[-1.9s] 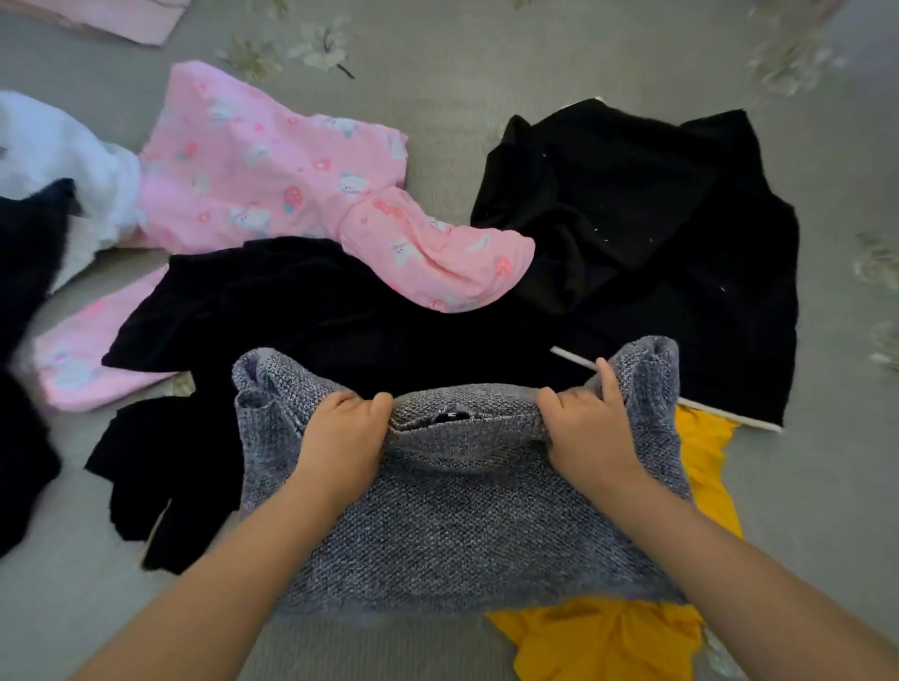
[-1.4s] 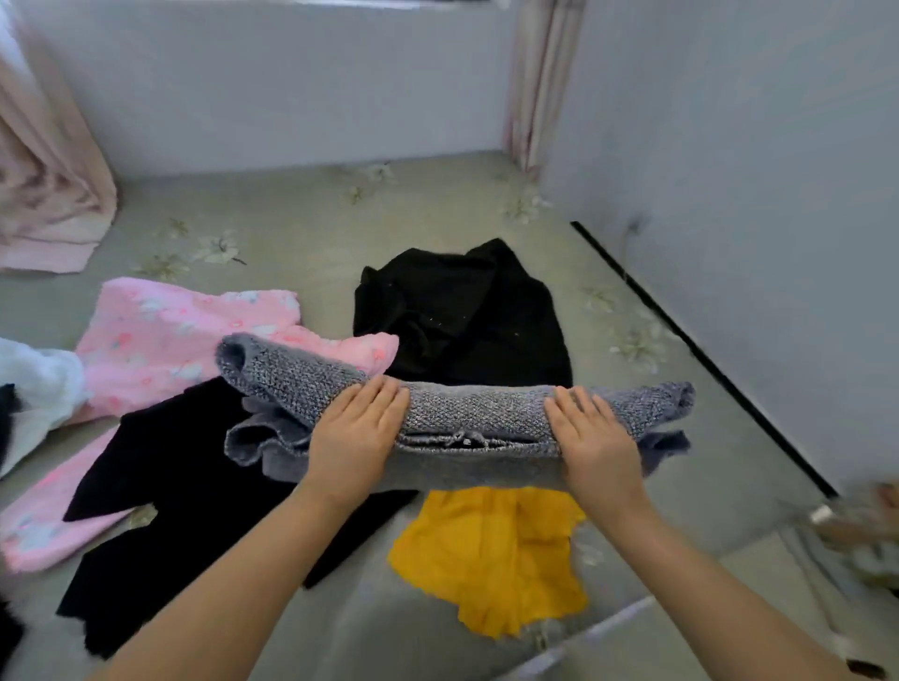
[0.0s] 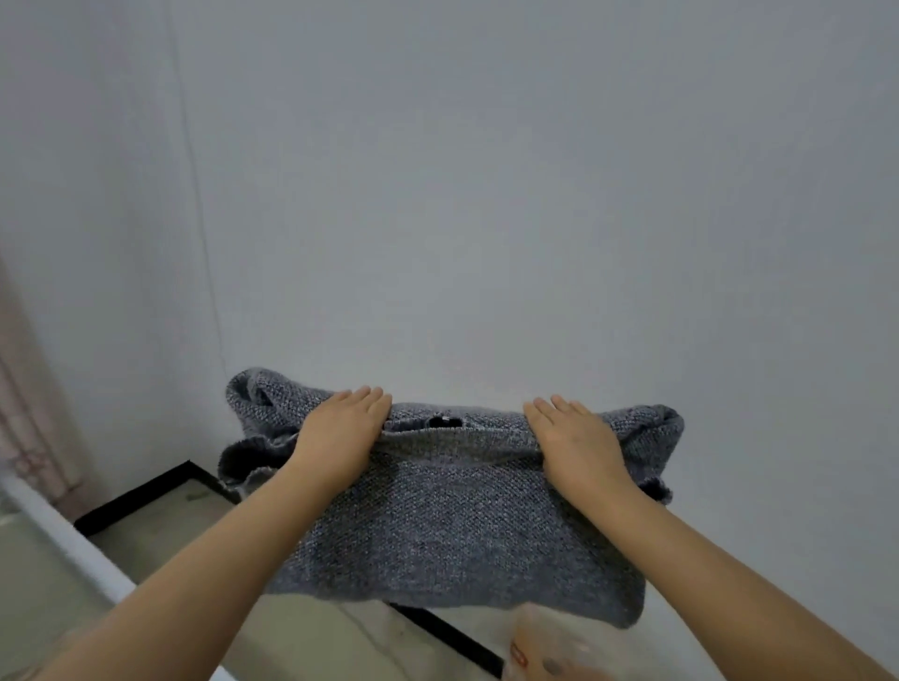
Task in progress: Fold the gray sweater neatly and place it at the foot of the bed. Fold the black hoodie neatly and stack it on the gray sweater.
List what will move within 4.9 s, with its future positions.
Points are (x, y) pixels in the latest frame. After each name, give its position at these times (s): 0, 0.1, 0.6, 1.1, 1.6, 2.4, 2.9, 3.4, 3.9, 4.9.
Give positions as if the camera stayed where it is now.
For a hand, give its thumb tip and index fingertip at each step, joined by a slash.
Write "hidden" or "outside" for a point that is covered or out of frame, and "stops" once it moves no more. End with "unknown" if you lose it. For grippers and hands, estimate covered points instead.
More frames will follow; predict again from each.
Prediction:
gray knit sweater: (452, 506) (448, 435) (403, 332) (248, 360) (84, 353) outside outside outside outside outside
left hand: (359, 414)/(395, 369) (360, 385)/(395, 344) (324, 314)/(339, 284) (158, 342)/(167, 313) outside outside outside outside outside outside
right hand: (552, 427)/(519, 380) (536, 389)/(507, 349) (439, 305)/(420, 281) (291, 331)/(267, 317) (123, 313)/(90, 304) outside outside outside outside outside

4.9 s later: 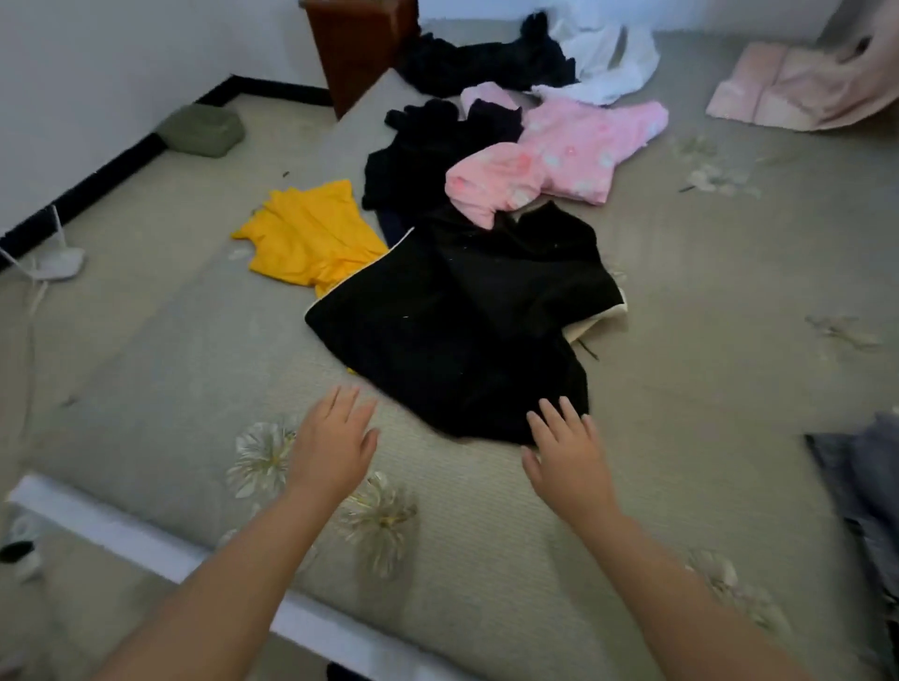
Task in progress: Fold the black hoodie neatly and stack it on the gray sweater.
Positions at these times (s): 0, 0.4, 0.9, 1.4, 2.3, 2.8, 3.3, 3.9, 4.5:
black hoodie with cream hood: (464, 323) (464, 323) (457, 328) (437, 407) (437, 399) (448, 398) (445, 410) (456, 392) (471, 418)
left hand: (365, 453)/(361, 420) (332, 385)/(326, 358) (352, 379)/(348, 372) (405, 474)/(418, 417) (415, 331)/(422, 318) (442, 235)/(431, 212) (458, 383)/(437, 359) (359, 280)/(364, 243) (456, 272)/(462, 256)
right hand: (525, 459)/(533, 421) (462, 347)/(477, 320) (506, 340)/(518, 348) (458, 498)/(461, 486) (586, 395)/(584, 409) (653, 254)/(644, 251) (591, 409)/(642, 389) (526, 213)/(528, 173) (564, 358)/(575, 360)

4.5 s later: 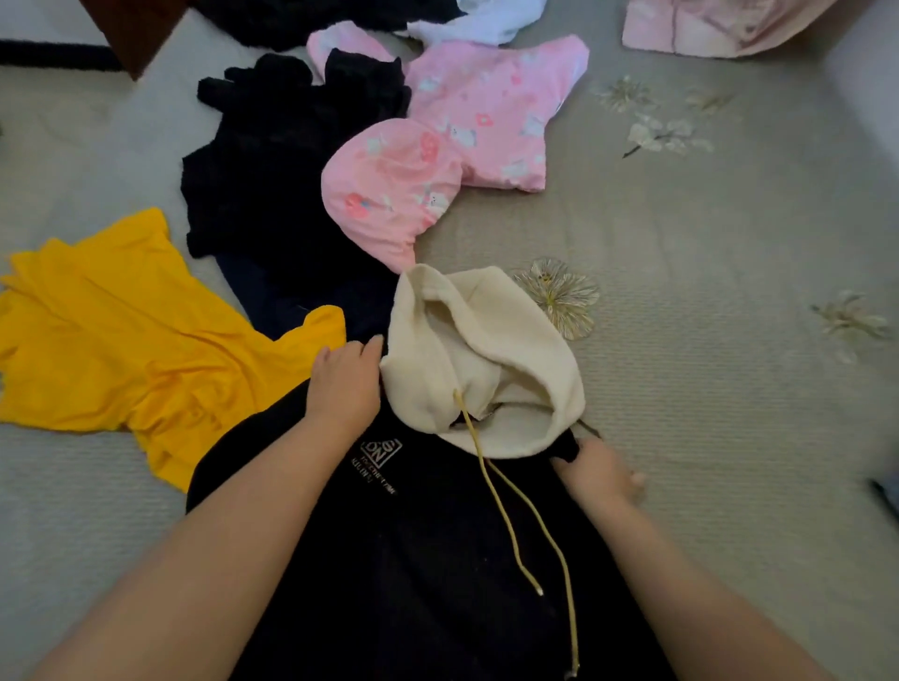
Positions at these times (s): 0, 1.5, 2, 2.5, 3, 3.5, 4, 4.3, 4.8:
black hoodie with cream hood: (442, 548) hidden hidden outside outside outside (502, 474) (498, 518) (498, 518)

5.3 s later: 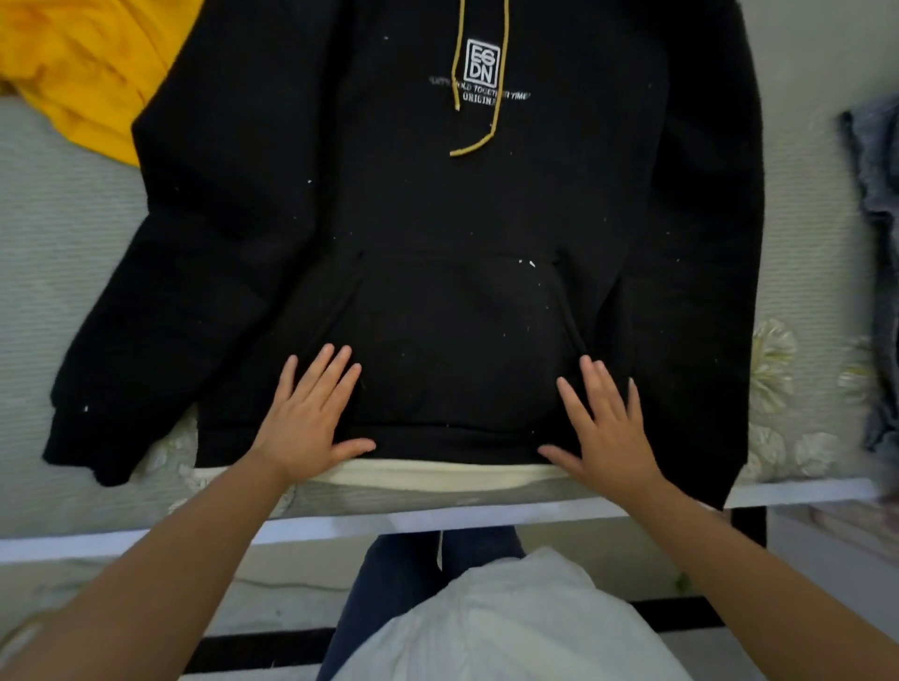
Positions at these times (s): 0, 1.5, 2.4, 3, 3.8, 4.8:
black hoodie with cream hood: (457, 190) (457, 190) (471, 274) (475, 285) (485, 296) (485, 296)
left hand: (386, 434)/(355, 358) (450, 453)/(463, 415) (700, 260)/(693, 190) (614, 239)/(600, 184) (381, 227)/(387, 158) (212, 302)/(179, 252)
right hand: (548, 465)/(570, 394) (686, 432)/(699, 418) outside outside (579, 242)/(583, 176) (423, 274)/(418, 216)

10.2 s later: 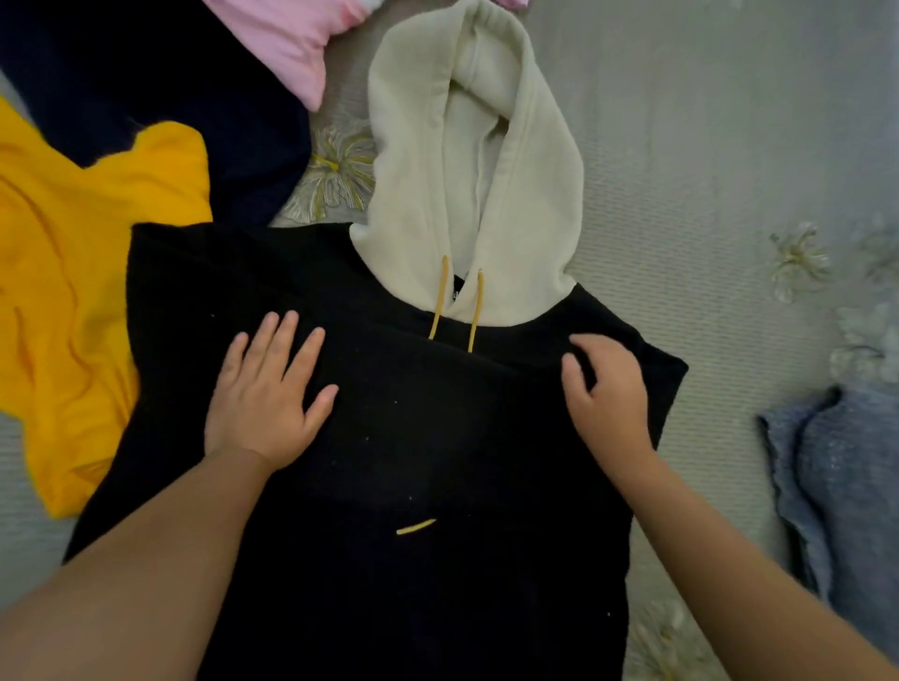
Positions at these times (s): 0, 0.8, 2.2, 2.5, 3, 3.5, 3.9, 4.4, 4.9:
black hoodie with cream hood: (400, 520) (398, 516) (396, 617) (383, 573) (377, 551) (377, 551) (377, 551) (377, 551) (379, 562)
left hand: (323, 385)/(303, 327) (306, 368)/(290, 326) (337, 536)/(352, 460) (277, 538)/(239, 479) (298, 577)/(351, 501) outside outside outside outside
right hand: (564, 354)/(568, 336) (550, 411)/(513, 420) (580, 547)/(595, 473) (477, 572)/(543, 519) (443, 680)/(454, 601) outside outside outside outside

